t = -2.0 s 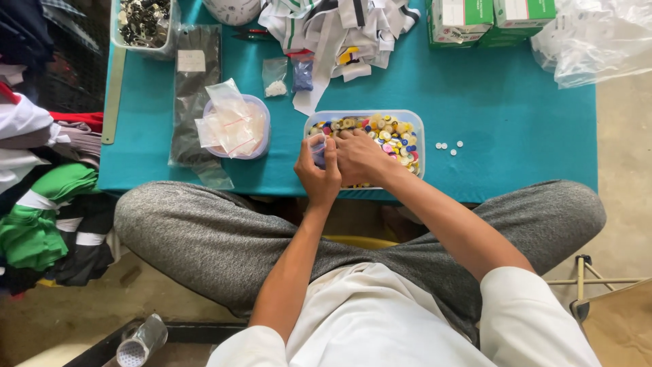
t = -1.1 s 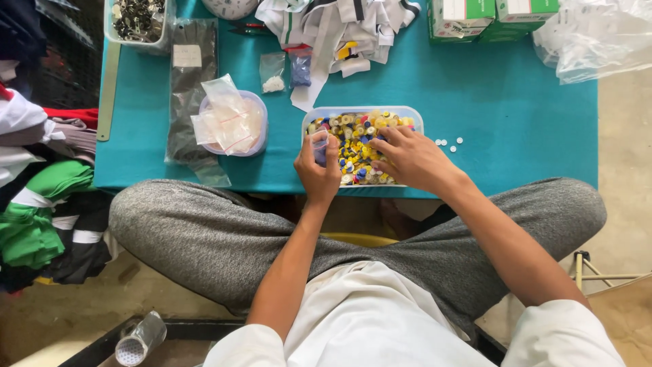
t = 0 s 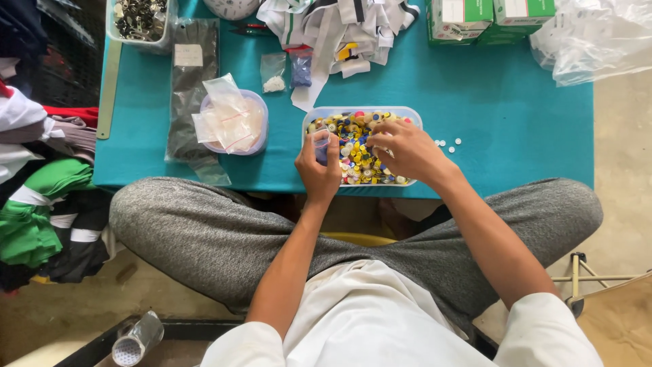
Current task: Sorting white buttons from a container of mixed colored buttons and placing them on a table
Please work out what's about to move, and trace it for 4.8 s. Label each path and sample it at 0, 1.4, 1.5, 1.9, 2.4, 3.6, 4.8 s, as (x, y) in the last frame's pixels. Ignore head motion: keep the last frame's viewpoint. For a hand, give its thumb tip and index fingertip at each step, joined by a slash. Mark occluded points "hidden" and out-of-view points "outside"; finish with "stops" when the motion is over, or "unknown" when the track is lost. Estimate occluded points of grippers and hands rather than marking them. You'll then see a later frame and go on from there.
small clear zip bag of blue buttons: (321, 147) (321, 150) (321, 150) (321, 148) (323, 149) (343, 141) (350, 142)
left hand: (335, 136)/(332, 137) (331, 136)/(330, 139) (334, 137)/(331, 139) (336, 137)/(333, 138) (336, 137)/(334, 139) (361, 142)/(341, 144) (367, 148)/(351, 140)
right hand: (376, 150)/(369, 144) (353, 160)/(349, 149) (360, 158)/(356, 149) (382, 156)/(377, 146) (362, 167)/(367, 160) (388, 144)/(387, 139) (391, 139)/(386, 127)

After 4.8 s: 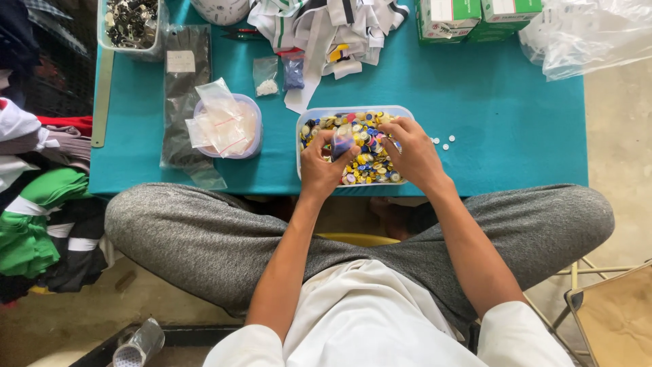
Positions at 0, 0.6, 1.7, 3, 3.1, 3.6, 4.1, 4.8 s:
small clear zip bag of blue buttons: (342, 143) (344, 143) (340, 141) (337, 142) (337, 144) (352, 155) (354, 146) (340, 137)
left hand: (360, 149)/(343, 141) (360, 149)/(347, 133) (358, 145)/(345, 138) (350, 141)/(344, 127) (353, 141)/(345, 130) (373, 159)/(361, 150) (369, 156)/(358, 141) (352, 140)/(344, 130)
right hand: (383, 139)/(378, 127) (378, 145)/(374, 140) (374, 152)/(371, 144) (384, 137)/(387, 130) (390, 139)/(385, 132) (373, 144)/(374, 136) (395, 129)/(389, 121) (378, 159)/(380, 154)

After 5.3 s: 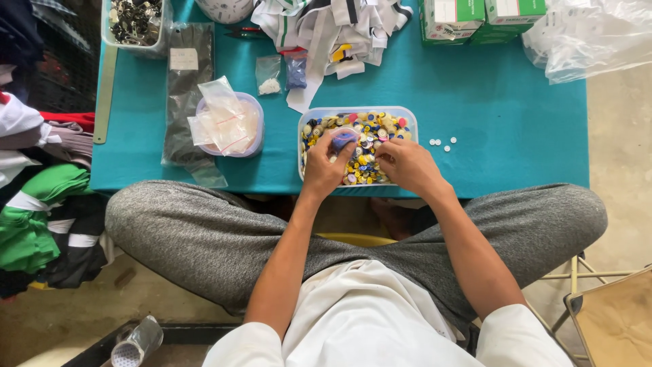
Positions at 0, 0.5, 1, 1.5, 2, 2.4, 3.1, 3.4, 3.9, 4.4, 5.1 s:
small clear zip bag of blue buttons: (343, 139) (356, 155) (351, 143) (345, 136) (343, 145) (343, 146) (350, 150) (357, 157) (350, 144) (345, 141) (343, 145)
left hand: (355, 141)/(349, 135) (377, 163)/(365, 146) (364, 150)/(352, 136) (353, 142)/(347, 128) (364, 144)/(351, 135) (364, 147)/(352, 138) (370, 151)/(361, 143) (377, 161)/(371, 152) (364, 151)/(357, 134) (360, 143)/(353, 134) (356, 141)/(351, 137)
right hand: (378, 162)/(380, 156) (374, 146)/(374, 141) (373, 154)/(369, 146) (364, 171)/(365, 166) (369, 170)/(367, 160) (368, 170)/(364, 163) (373, 151)/(370, 142) (370, 154)/(372, 144) (380, 157)/(378, 144) (370, 169)/(370, 161) (376, 155)/(370, 149)

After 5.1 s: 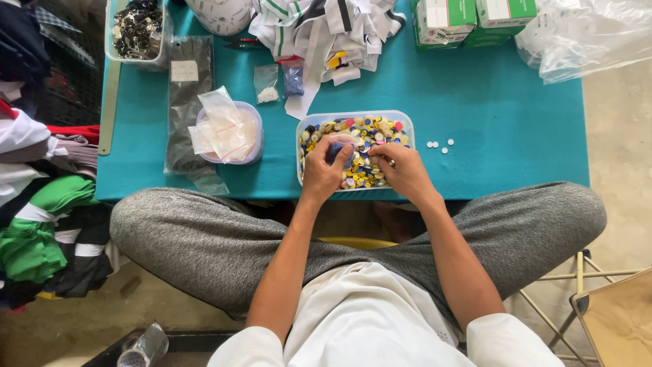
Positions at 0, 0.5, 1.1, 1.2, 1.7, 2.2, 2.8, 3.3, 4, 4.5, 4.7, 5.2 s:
small clear zip bag of blue buttons: (340, 150) (338, 148) (346, 154) (351, 158) (348, 150) (341, 147) (342, 154) (351, 161) stops
left hand: (352, 145)/(347, 142) (353, 142)/(344, 140) (363, 153)/(357, 148) (371, 158)/(365, 149) (364, 157)/(354, 148) (352, 145)/(346, 144) (368, 156)/(352, 141) (373, 163)/(365, 149) (378, 175)/(366, 149) (370, 168)/(362, 161) (366, 165)/(360, 165) (372, 166)/(364, 155)
right hand: (374, 159)/(367, 153) (369, 163)/(368, 155) (375, 146)/(374, 143) (375, 145)/(373, 141) (379, 142)/(375, 136) (369, 149)/(369, 144) (373, 145)/(372, 143) (366, 156)/(360, 149) (373, 147)/(368, 145) (367, 150)/(363, 146) (371, 147)/(367, 148) (369, 149)/(365, 151)

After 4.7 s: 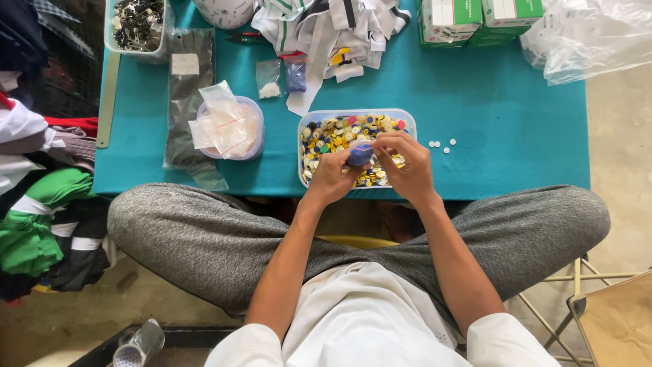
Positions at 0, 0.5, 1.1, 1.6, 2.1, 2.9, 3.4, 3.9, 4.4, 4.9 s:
small clear zip bag of blue buttons: (360, 154) (357, 156) (355, 155) (356, 156) (346, 154) (342, 152) (343, 152) (344, 154) (351, 157) (350, 157)
small blue button: hidden hidden hidden hidden hidden hidden (384, 137) (385, 136) (365, 146) hidden
left hand: (369, 163)/(362, 164) (374, 165)/(366, 154) (370, 161)/(361, 159) (374, 162)/(370, 152) (370, 158)/(355, 145) (367, 150)/(351, 143) (365, 151)/(352, 145) (366, 152)/(354, 146) (375, 157)/(364, 152) (370, 155)/(367, 150)
right hand: (375, 146)/(370, 146) (373, 148)/(368, 149) (370, 149)/(366, 149) (371, 150)/(370, 150) (399, 132)/(395, 127) (379, 142)/(380, 137) (383, 141)/(386, 136) (385, 135)/(389, 132) (368, 146)/(365, 140) (362, 153)/(359, 148)

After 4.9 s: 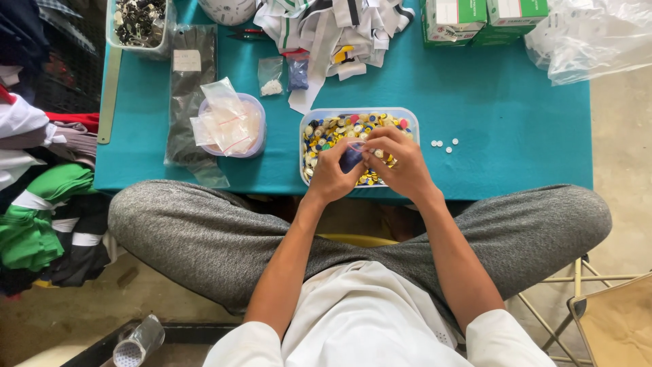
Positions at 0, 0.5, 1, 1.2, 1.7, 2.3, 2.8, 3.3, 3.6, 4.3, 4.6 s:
small clear zip bag of blue buttons: (351, 156) (353, 150) (354, 156) (359, 154) (355, 151) (347, 140) (345, 144) (344, 149) (345, 151) stops
left hand: (371, 155)/(369, 149) (367, 155)/(366, 154) (376, 162)/(372, 151) (373, 165)/(371, 145) (369, 154)/(369, 145) (357, 142)/(353, 141) (356, 142)/(353, 141) (363, 149)/(349, 138) (372, 157)/(351, 141) (369, 153)/(356, 149) (372, 154)/(359, 148)
right hand: (363, 152)/(361, 148) (366, 151)/(360, 145) (365, 151)/(358, 149) (369, 149)/(361, 147) (384, 139)/(385, 121) (377, 142)/(371, 132) (389, 136)/(380, 128) (387, 132)/(382, 123) (389, 136)/(380, 121) (380, 143)/(374, 136) (384, 144)/(378, 135)

